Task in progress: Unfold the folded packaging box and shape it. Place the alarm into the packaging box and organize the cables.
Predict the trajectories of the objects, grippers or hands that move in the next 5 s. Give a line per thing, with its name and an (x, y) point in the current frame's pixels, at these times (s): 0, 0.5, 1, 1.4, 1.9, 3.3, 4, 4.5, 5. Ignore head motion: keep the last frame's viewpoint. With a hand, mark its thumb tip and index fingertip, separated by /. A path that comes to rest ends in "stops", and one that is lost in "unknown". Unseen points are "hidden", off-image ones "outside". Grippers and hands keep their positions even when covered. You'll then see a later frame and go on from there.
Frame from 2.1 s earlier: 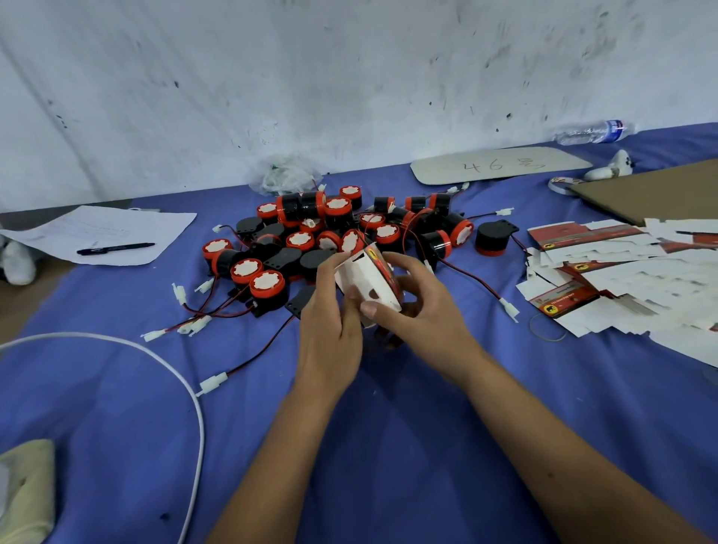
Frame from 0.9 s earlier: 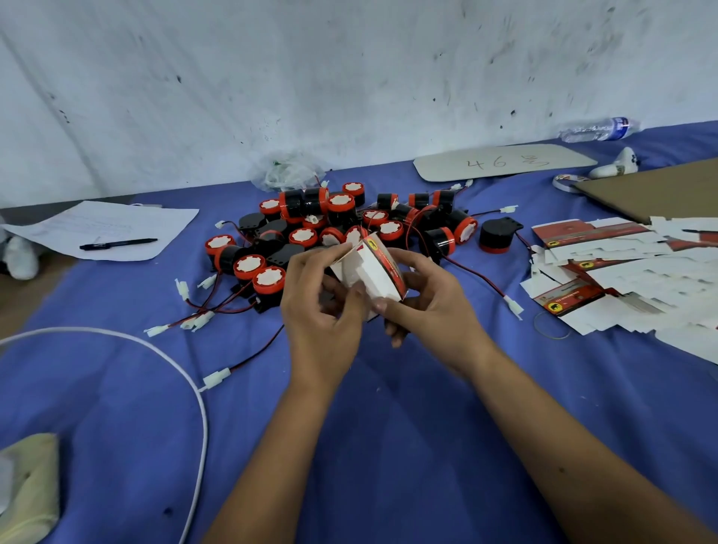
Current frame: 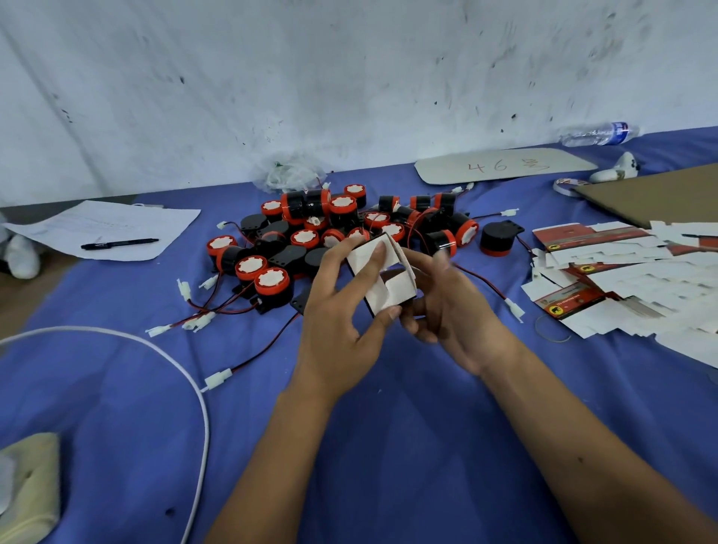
red and white packaging box: (383, 275) (392, 284) (389, 291) (394, 292) (397, 290) (410, 300) (398, 309) (385, 288) (272, 264)
left hand: (391, 300)/(376, 246) (393, 305)/(394, 251) (387, 323)/(370, 253) (389, 324)/(379, 256) (390, 325)/(383, 256) (414, 347)/(398, 263) (382, 285)/(380, 260) (378, 288)/(362, 260) (254, 289)/(249, 274)
right hand: (421, 249)/(384, 249) (389, 287)/(393, 271) (388, 296)/(392, 273) (391, 295)/(395, 270) (392, 292)/(399, 271) (409, 308)/(400, 280) (390, 317)/(379, 283) (379, 332)/(369, 311) (368, 310)/(353, 280)

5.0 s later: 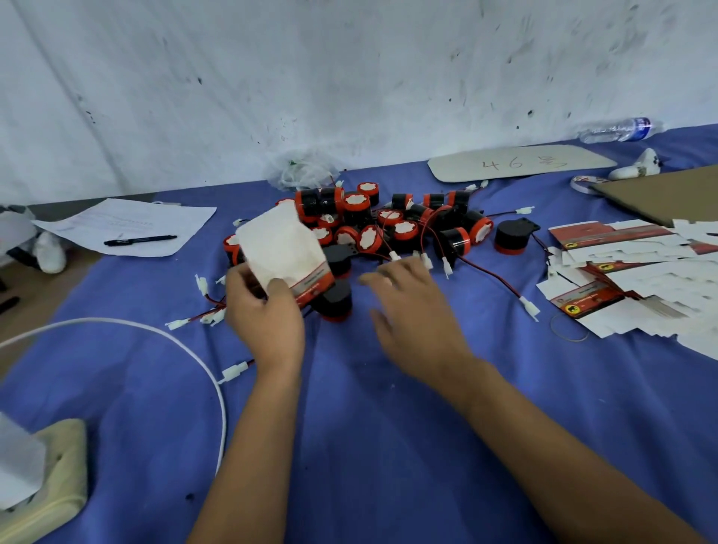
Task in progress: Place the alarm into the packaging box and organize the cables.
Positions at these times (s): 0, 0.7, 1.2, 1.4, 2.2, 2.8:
red and white packaging box: (287, 260) (290, 270) (393, 308) (383, 310) (365, 310) (379, 295)
red and black wired alarm: (333, 301) (424, 295) (414, 306) (396, 297) (380, 287) (387, 295)
left hand: (270, 285)/(265, 270) (269, 293)/(269, 283) (368, 278)/(371, 298) (364, 286)/(379, 285) (332, 268)/(361, 269) (372, 286)/(376, 273)
right hand: (381, 307)/(366, 277) (433, 268)/(438, 280) (448, 246)/(452, 266) (427, 255)/(436, 272) (374, 310)/(379, 261) (402, 295)/(395, 306)

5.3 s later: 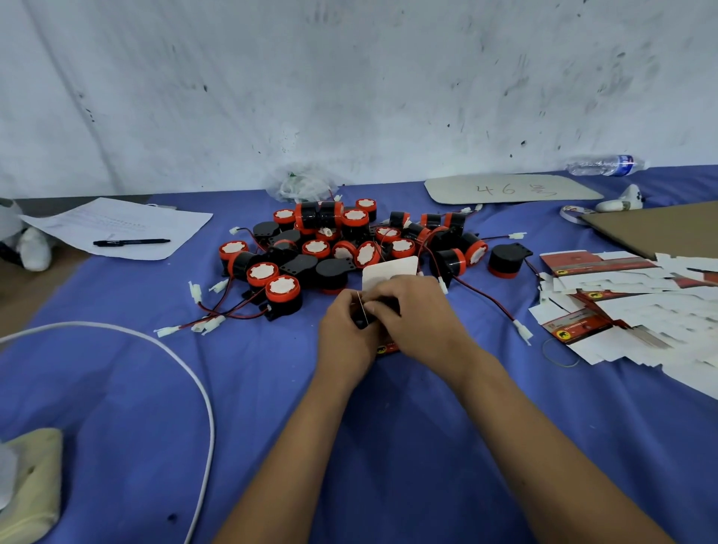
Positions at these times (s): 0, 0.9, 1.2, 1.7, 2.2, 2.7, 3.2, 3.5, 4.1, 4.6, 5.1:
red and white packaging box: (384, 308) (388, 309) (394, 312) (397, 319) (399, 335) (395, 329) (395, 330) (394, 329) (392, 333) stops
left hand: (377, 318)/(376, 309) (369, 306)/(388, 300) (379, 294)/(388, 301) (383, 311)/(388, 288) (384, 323)/(391, 310) (394, 355)/(391, 308) (400, 354)/(388, 293) (391, 331)/(380, 296) (387, 342)/(390, 313) (388, 333)/(388, 317) (398, 340)/(388, 303)
right hand: (370, 302)/(370, 303) (378, 313)/(380, 319) (384, 310)/(388, 324) (413, 305)/(403, 292) (400, 345)/(395, 311) (398, 341)/(395, 309) (399, 330)/(380, 307) (398, 328)/(384, 309) (407, 327)/(401, 316) (409, 328)/(392, 311) (411, 332)/(404, 329)

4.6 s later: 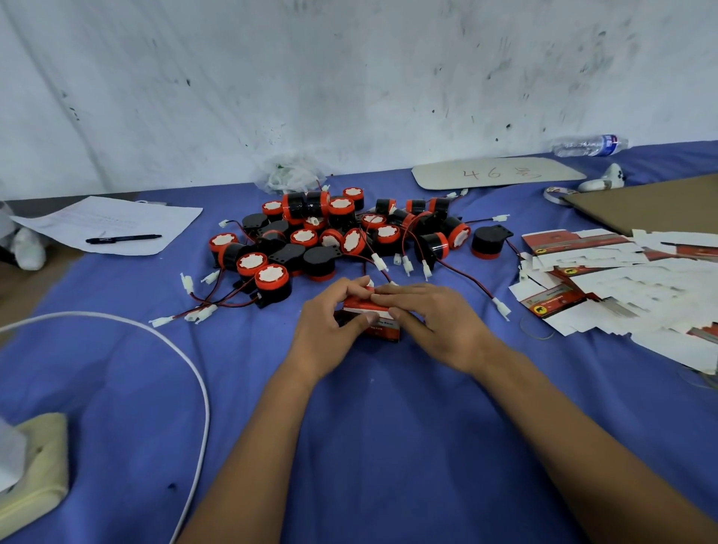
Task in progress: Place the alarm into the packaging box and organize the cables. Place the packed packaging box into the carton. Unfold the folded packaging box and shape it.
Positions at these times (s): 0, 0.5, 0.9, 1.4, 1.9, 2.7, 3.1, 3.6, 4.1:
red and white packaging box: (371, 316) (370, 315) (380, 309) (383, 307) (535, 291) hidden hidden hidden hidden
red and white packaging box: (571, 240) (571, 240) (571, 240) (571, 240) (571, 240) (571, 240) (571, 240) (571, 242) (559, 199)
left hand: (372, 314)/(371, 299) (381, 320)/(371, 286) (386, 321)/(378, 301) (368, 320)/(380, 297) (524, 278)/(538, 271) outside outside (569, 260)/(569, 244) (488, 236)/(494, 239)
right hand: (391, 308)/(375, 293) (393, 312)/(386, 309) (405, 309)/(398, 299) (393, 319)/(388, 302) (552, 269)/(540, 269) outside outside (581, 268)/(579, 258) (635, 200)/(620, 201)

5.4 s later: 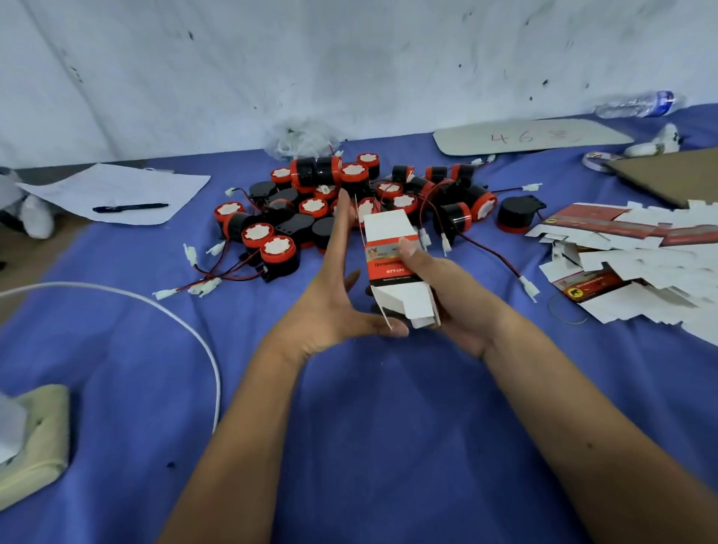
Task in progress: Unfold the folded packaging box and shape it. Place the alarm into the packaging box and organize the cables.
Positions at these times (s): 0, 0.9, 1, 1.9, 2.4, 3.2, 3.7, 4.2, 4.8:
red and white packaging box: (395, 267) (357, 254) (374, 259) (361, 255) (372, 258) (406, 257) (403, 259) (366, 273) (375, 283)
red and black wired alarm: (454, 219) (454, 219) (454, 219) (454, 219) (454, 219) (454, 219) (454, 219) (457, 213) (368, 204)
left hand: (409, 327)/(352, 200) (356, 233)/(339, 221) (381, 242)/(358, 225) (356, 240)/(348, 215) (371, 247)/(360, 222) (384, 265)/(393, 220) (390, 253)/(379, 248) (330, 251)/(341, 270) (342, 269)/(359, 247)
right hand: (393, 246)/(371, 274) (375, 280)/(382, 224) (378, 273)/(389, 232) (385, 278)/(408, 283) (386, 260)/(406, 284) (409, 247)/(402, 257) (383, 297)/(388, 280) (447, 203)/(463, 224) (368, 233)/(361, 172)

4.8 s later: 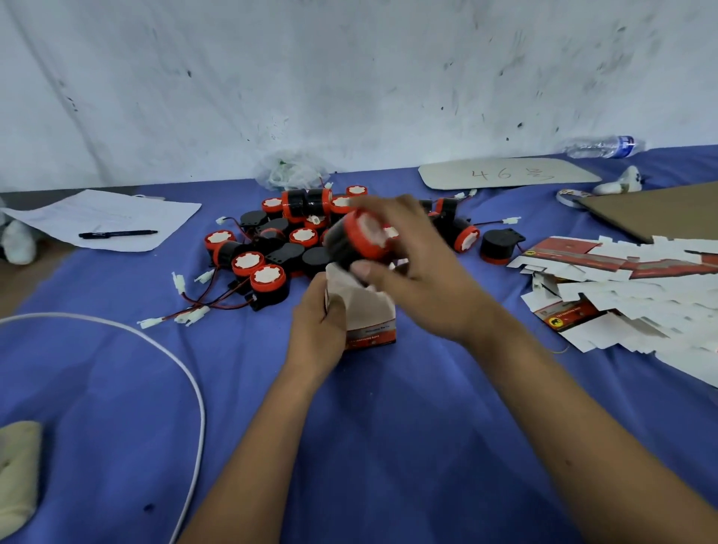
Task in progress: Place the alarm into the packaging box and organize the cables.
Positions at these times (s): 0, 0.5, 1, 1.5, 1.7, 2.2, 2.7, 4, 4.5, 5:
red and white packaging box: (363, 312) (359, 324) (362, 309) (357, 306) (353, 308) (357, 308) (362, 309) (369, 305) (373, 293) (376, 305)
red and black wired alarm: (359, 239) (351, 290) (364, 316) hidden hidden hidden hidden hidden hidden hidden
left hand: (332, 298)/(349, 278) (329, 286)/(352, 278) (364, 308)/(357, 275) (377, 311)/(364, 278) (373, 315)/(371, 289) (373, 326)/(378, 296) (378, 329)/(380, 303) (389, 332)/(386, 297) (379, 312)/(386, 297) (389, 326)/(390, 291)
right hand: (359, 267)/(353, 209) (366, 292)/(336, 260) (386, 300)/(373, 300) (379, 293)/(374, 279) (367, 295)/(367, 279) (362, 301)/(368, 285) (371, 297)/(374, 278) (375, 291)/(370, 300) (342, 292)/(362, 320) (357, 271)/(362, 286)

